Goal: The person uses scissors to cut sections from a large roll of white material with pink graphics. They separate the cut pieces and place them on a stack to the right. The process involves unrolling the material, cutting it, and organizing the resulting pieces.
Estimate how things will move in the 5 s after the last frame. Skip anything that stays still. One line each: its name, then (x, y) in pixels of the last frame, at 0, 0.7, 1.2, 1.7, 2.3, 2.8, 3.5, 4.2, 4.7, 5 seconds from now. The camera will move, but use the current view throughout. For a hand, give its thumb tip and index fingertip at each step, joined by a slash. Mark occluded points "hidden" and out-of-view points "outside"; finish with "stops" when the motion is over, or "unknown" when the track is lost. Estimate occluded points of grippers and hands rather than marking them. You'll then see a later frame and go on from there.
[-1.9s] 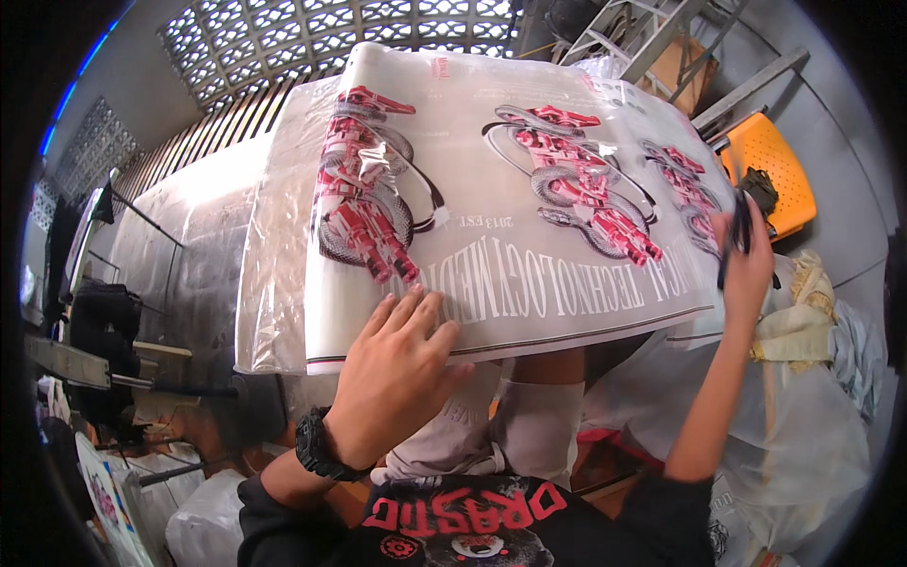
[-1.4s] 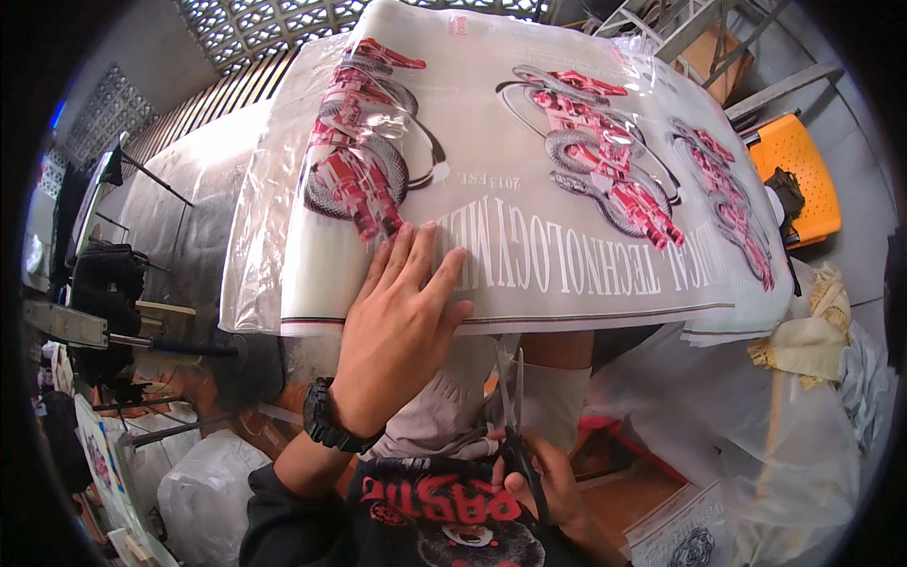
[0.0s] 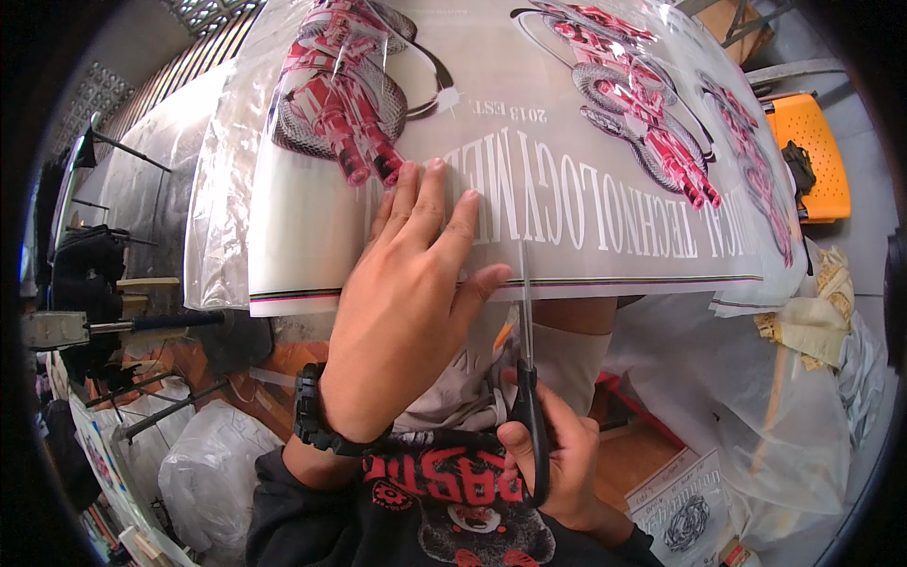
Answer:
black-handled scissors: (527, 380) (538, 363) (540, 326) (539, 290) (540, 252) (544, 222) (533, 160) (514, 81) (510, 43) (504, 27)
roll of white film with pink graphics: (326, 128) (318, 136) (323, 131) (320, 131) (324, 130) (322, 130) (325, 91) (332, 57) (334, 46) (335, 42)
left hand: (486, 264)/(468, 191) (500, 278)/(469, 191) (502, 276)/(471, 193) (499, 278)/(471, 193) (479, 282)/(472, 193) (494, 279)/(477, 194) (508, 282)/(476, 199) (503, 285)/(476, 205) (500, 291)/(475, 206) (495, 301)/(471, 211)
right hand: (491, 429)/(510, 375) (493, 414)/(539, 327) (493, 377)/(540, 294) (499, 327)/(535, 263) (502, 276)/(536, 230) (509, 236)/(533, 198) (496, 155)/(523, 140) (478, 63)/(501, 69) (476, 19)/(497, 29) (469, 9)/(491, 17)

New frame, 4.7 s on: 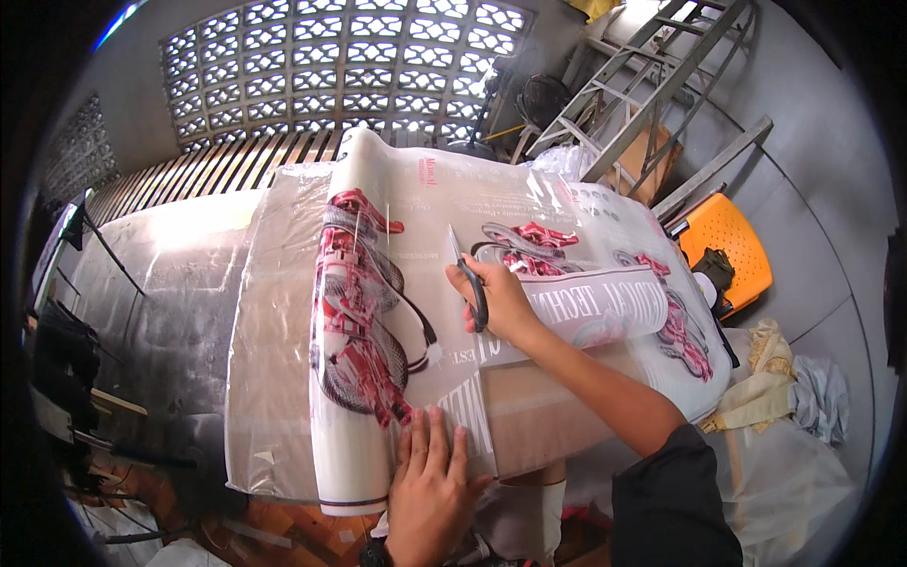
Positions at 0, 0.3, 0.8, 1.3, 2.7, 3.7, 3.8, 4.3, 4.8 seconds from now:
black-handled scissors: (468, 275) (462, 256) (452, 226) (448, 191) (606, 370) (606, 370) (606, 370) (606, 370) (591, 371)
roll of white film with pink graphics: (351, 305) (351, 299) (351, 290) (347, 283) (360, 313) (372, 294) (366, 293) (357, 300) (357, 300)
cut film sheet with pink graphic: (546, 262) (546, 262) (546, 262) (546, 262) (523, 297) (626, 286) (619, 283) (625, 287) (638, 303)
left hand: (479, 478)/(457, 428) (476, 485)/(455, 431) (479, 487)/(456, 436) (481, 493)/(459, 440) (479, 461)/(483, 460) (475, 447)/(477, 414) (472, 447)/(473, 414) (556, 397)/(560, 364) (531, 387)/(535, 383)
right hand: (446, 268)/(457, 260) (439, 251)/(451, 245) (430, 214)/(445, 212) (427, 179)/(436, 190) (587, 302)/(589, 302) (693, 278)/(696, 279) (683, 278)/(690, 285) (705, 361)/(708, 364) (727, 372)/(723, 372)

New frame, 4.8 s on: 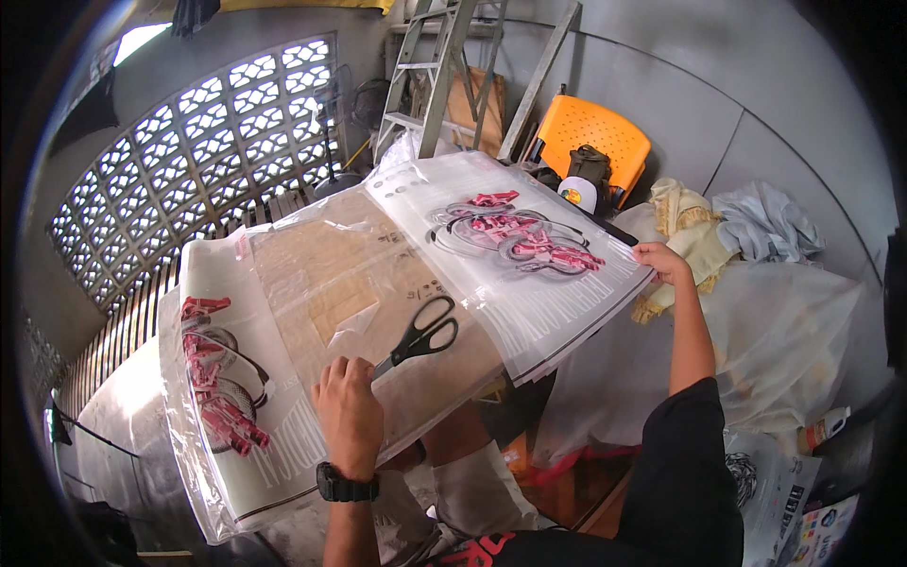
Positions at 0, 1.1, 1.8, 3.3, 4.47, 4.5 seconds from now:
black-handled scissors: (414, 340) (419, 356) (420, 354) (543, 438) (530, 416) (528, 416)
roll of white film with pink graphics: (218, 376) (218, 376) (218, 376) (319, 320) (328, 323) (332, 321)
left hand: (367, 380)/(369, 375) (375, 392)/(374, 392) (378, 390)/(376, 392) (534, 311)/(509, 272) (391, 420)/(313, 370) (388, 419)/(313, 369)
right hand: (632, 255)/(628, 257) (477, 266)/(484, 261) (455, 260)/(459, 260) (536, 460)/(535, 455) (511, 444)/(509, 417) (510, 443)/(508, 416)

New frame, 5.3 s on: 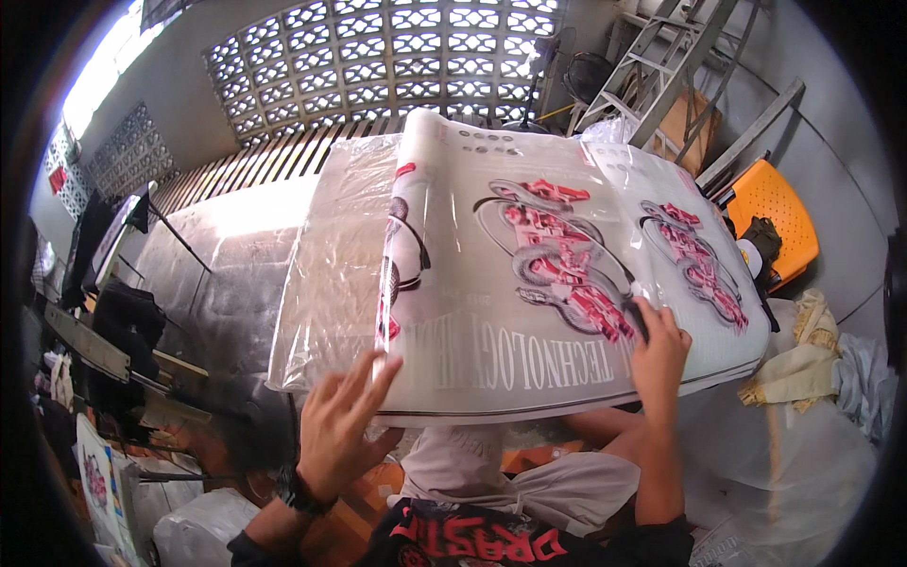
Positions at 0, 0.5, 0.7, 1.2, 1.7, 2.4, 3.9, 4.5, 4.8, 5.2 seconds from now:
black-handled scissors: (635, 315) (630, 259) (610, 262) (542, 237) (555, 224) (690, 207) (490, 477) (484, 468) stops
roll of white film with pink graphics: (411, 255) (357, 216) (336, 238) (311, 250) (306, 245) (359, 243) (356, 251) (353, 261) (351, 265) (348, 271)
left hand: (375, 421)/(394, 368) (279, 328)/(309, 289) (279, 374)/(305, 331) (274, 394)/(292, 346) (270, 414)/(288, 355) (330, 418)/(368, 377) (425, 380)/(410, 292) (433, 383)/(417, 296) stops
right hand: (637, 330)/(638, 293) (631, 274)/(637, 251) (609, 277)/(620, 263) (535, 262)/(558, 250) (552, 246)/(562, 238) (675, 220)/(674, 212) (474, 508)/(472, 476) (467, 496)/(479, 461) stops

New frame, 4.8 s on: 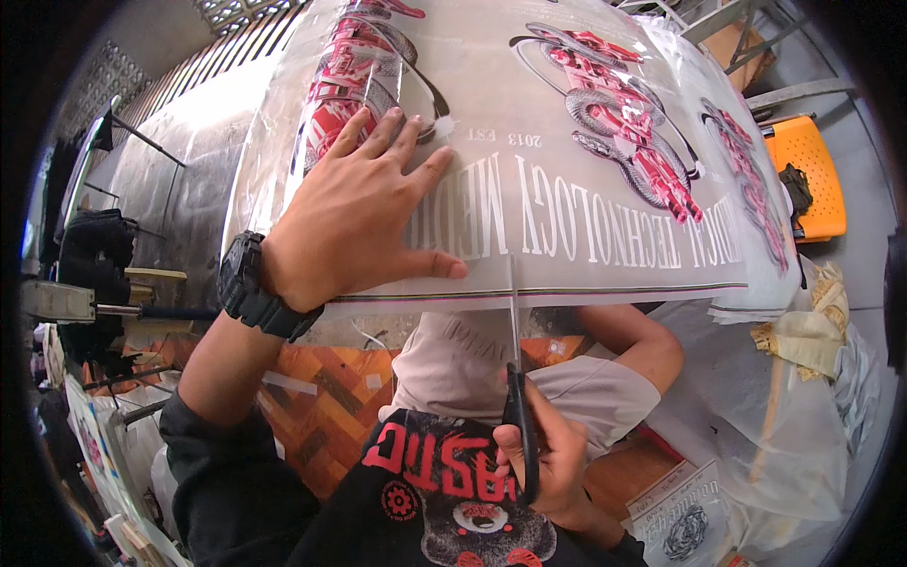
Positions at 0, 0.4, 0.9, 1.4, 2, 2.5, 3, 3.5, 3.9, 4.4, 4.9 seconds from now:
black-handled scissors: (517, 383) (520, 383) (523, 377) (527, 362) (522, 332) (521, 290) (520, 251) (515, 214) (511, 166) (503, 114) (495, 76)
roll of white film with pink graphics: (344, 106) (339, 113) (336, 119) (336, 128) (338, 126) (344, 123) (351, 120) (356, 108) (360, 99) (362, 81) (361, 86)
left hand: (452, 266)/(439, 143) (450, 267)/(441, 140) (456, 283)/(443, 140) (458, 282)/(442, 140) (465, 285)/(445, 141) unknown
right hand: (491, 430)/(508, 374) (491, 432)/(512, 374) (500, 426)/(529, 354) (495, 416)/(531, 338) (496, 379)/(529, 306) (489, 323)/(522, 265) (492, 272)/(518, 235) (486, 222)/(513, 200) (481, 161)/(501, 154) (478, 106)/(490, 139) (471, 63)/(483, 95)

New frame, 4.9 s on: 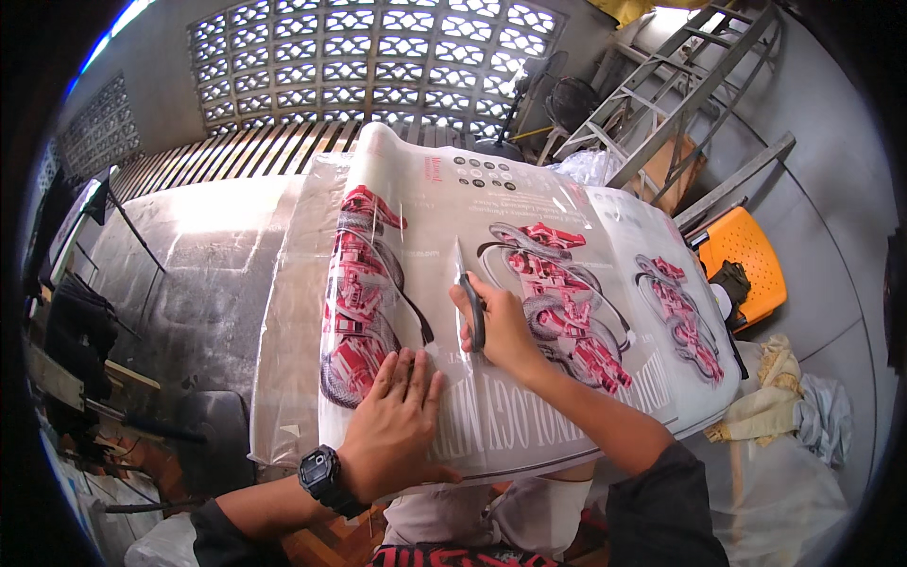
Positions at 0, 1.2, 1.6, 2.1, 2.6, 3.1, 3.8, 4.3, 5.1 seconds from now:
black-handled scissors: (468, 293) (491, 181) (637, 268) (660, 258) (720, 303) (729, 307) (595, 460) (640, 466) (623, 469)
roll of white film with pink graphics: (357, 291) (355, 286) (362, 295) (373, 294) (373, 294) (373, 294) (339, 293) (453, 290) (473, 286)
cut film sheet with pink graphic: hidden (550, 297) (556, 303) (635, 316) (691, 327) (689, 328) (713, 355) stops
left hand: (459, 475)/(434, 371) (455, 480)/(430, 382) (469, 503)/(494, 445) (551, 453)/(564, 442) (642, 446)/(665, 427) (652, 453)/(668, 439) (442, 445)/(424, 385) (626, 376)/(625, 328) (476, 436)/(482, 367)
right hand: (450, 287)/(457, 306) (464, 172)/(487, 191) (624, 280)/(640, 283) (660, 270)/(669, 257) (716, 312)/(725, 302) (726, 318)/(738, 305) (592, 465)/(592, 440) (631, 481)/(631, 465) (607, 490)/(621, 460)

